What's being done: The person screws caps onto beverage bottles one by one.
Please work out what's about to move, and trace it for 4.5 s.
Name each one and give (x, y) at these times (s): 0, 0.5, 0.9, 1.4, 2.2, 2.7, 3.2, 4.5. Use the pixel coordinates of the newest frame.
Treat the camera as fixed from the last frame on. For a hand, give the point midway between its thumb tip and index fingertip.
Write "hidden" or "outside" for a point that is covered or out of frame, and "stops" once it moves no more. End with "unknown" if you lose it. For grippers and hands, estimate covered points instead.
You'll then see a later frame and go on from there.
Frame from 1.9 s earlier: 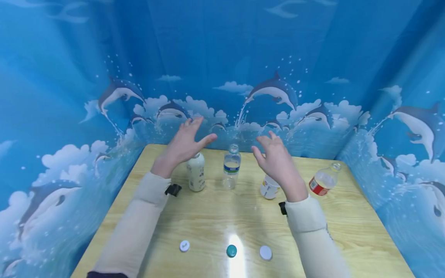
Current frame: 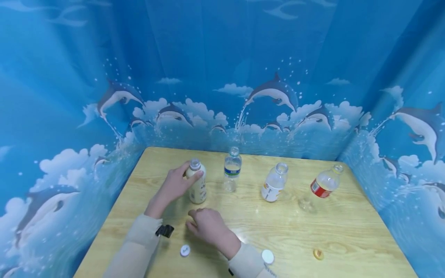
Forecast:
small white cap with printed logo: (185, 250) (185, 250) (184, 250) (193, 228) (208, 192) (199, 162) (193, 166) (192, 169)
left hand: (199, 166) (199, 171) (198, 171) (199, 171) (199, 171) (200, 171) (199, 173) (199, 176)
right hand: (188, 219) (185, 234) (183, 241) (183, 245) (205, 195) (196, 164) (189, 168) (188, 169)

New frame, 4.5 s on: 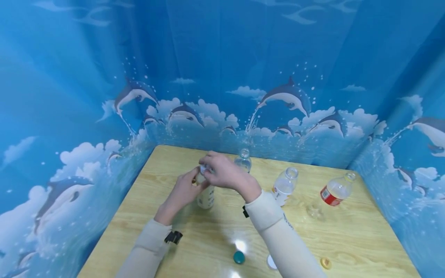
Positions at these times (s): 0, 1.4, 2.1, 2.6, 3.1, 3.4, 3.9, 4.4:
opaque cream-white bottle: (205, 189) (205, 189) (205, 188) (204, 189) (205, 189) (204, 183) (202, 172) (202, 171)
small white cap with printed logo: (204, 168) (205, 166) (204, 166) (204, 167) (204, 165) (203, 159) (201, 150) (201, 150)
left hand: (209, 175) (210, 173) (210, 172) (209, 172) (210, 171) (207, 164) (203, 155) (194, 162)
right hand: (199, 168) (203, 170) (202, 167) (201, 168) (201, 166) (201, 159) (199, 150) (203, 149)

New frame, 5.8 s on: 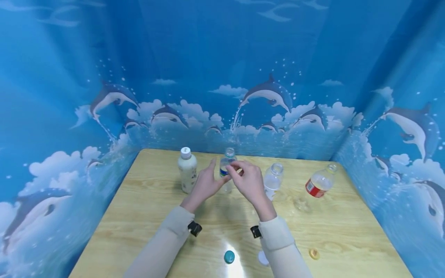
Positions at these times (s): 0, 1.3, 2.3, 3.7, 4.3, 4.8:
clear water bottle with blue label: (227, 170) (225, 188) stops
green bottle cap: (229, 256) (229, 256) (229, 252) (244, 189) (230, 170) (226, 171)
left hand: (222, 166) (224, 185) stops
right hand: (227, 166) (228, 220) (224, 254) (242, 190) (227, 171) (223, 171)

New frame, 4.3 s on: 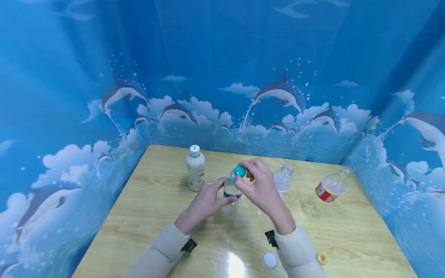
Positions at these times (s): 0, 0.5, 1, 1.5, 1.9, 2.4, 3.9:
clear water bottle with blue label: (232, 191) (232, 190) (232, 190) (232, 191) (233, 191) (232, 191) (236, 172)
green bottle cap: (240, 171) (236, 171) (236, 171) (236, 171) (236, 172) (236, 172) (238, 154)
left hand: (234, 188) (234, 188) (234, 187) (234, 187) (234, 188) (235, 189) (236, 169)
right hand: (237, 171) (232, 172) (235, 175) (234, 176) (235, 176) (233, 174) (236, 154)

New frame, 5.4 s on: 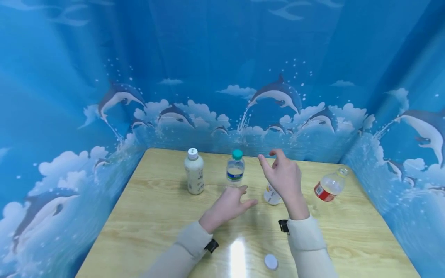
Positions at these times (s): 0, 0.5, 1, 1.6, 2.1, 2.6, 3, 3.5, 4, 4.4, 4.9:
clear wide-mouth bottle with white label: (273, 192) (273, 192) (285, 183) (285, 184) (278, 193) (275, 200) (275, 204) (274, 208) (271, 206) (269, 204) (267, 205)
wide plain white cap: (271, 262) (271, 262) (271, 262) (271, 262) (271, 262) (271, 262) (271, 262) (272, 260) (272, 260) (276, 248) (289, 220)
left hand: (252, 195) (271, 184) (275, 180) (279, 182) (274, 193) (271, 204) (269, 208) stops
right hand: (264, 155) (286, 157) (291, 161) (289, 176) (282, 205) (275, 230) (266, 247) (265, 257) (269, 260) (272, 251) (287, 221)

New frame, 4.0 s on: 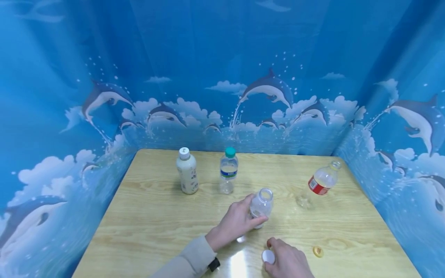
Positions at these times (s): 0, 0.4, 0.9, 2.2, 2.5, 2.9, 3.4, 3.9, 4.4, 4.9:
wide plain white cap: (268, 256) (272, 245) (283, 216) (267, 193) stops
right hand: (265, 257) (268, 248) (281, 218) (265, 196) (265, 196) (265, 195) (265, 195) (265, 197) (265, 191) (266, 198)

